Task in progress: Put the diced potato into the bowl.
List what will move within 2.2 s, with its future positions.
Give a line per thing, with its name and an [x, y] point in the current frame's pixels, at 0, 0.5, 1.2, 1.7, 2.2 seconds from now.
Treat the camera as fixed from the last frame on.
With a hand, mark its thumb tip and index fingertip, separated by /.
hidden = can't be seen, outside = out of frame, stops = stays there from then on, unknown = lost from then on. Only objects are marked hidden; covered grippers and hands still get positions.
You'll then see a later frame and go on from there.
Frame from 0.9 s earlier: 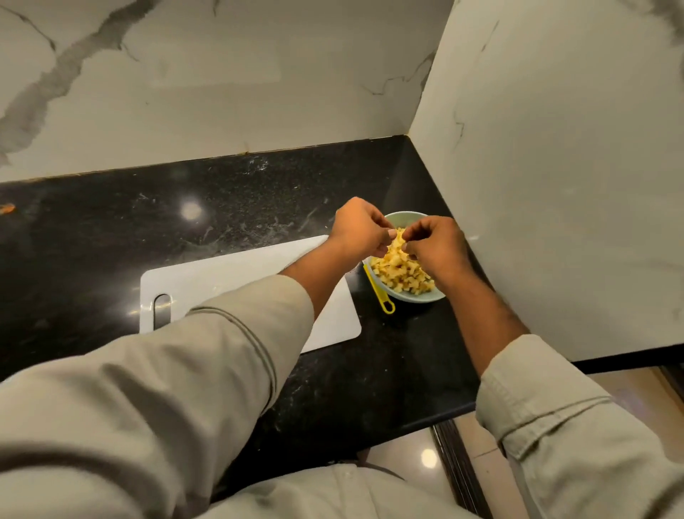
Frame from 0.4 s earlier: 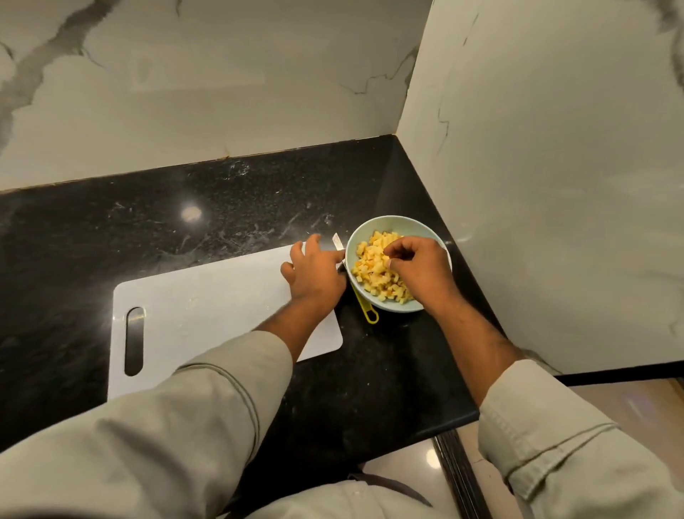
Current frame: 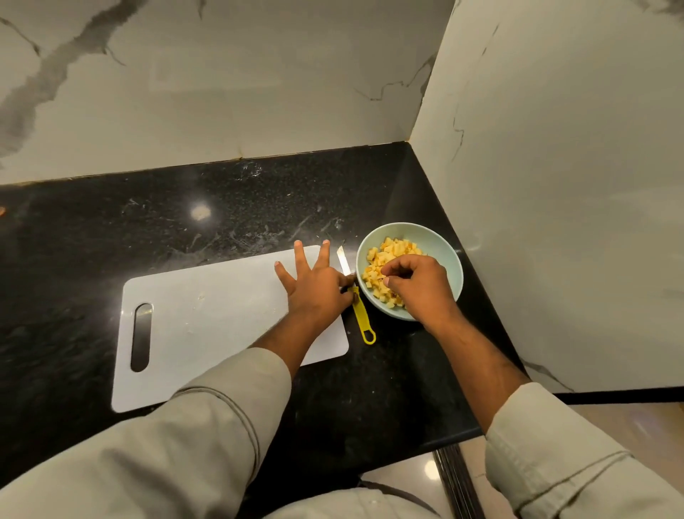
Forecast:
pale green bowl of diced potato: [408, 271] [408, 271] [401, 264] [375, 161] [370, 162]
left hand: [357, 290]/[349, 283] [347, 273]/[344, 248] [355, 256]/[359, 261] [334, 160]/[337, 161] [333, 154]/[327, 154]
right hand: [384, 277]/[381, 269] [413, 247]/[403, 239] [448, 260]/[450, 251] [425, 148]/[419, 149] [413, 153]/[414, 153]

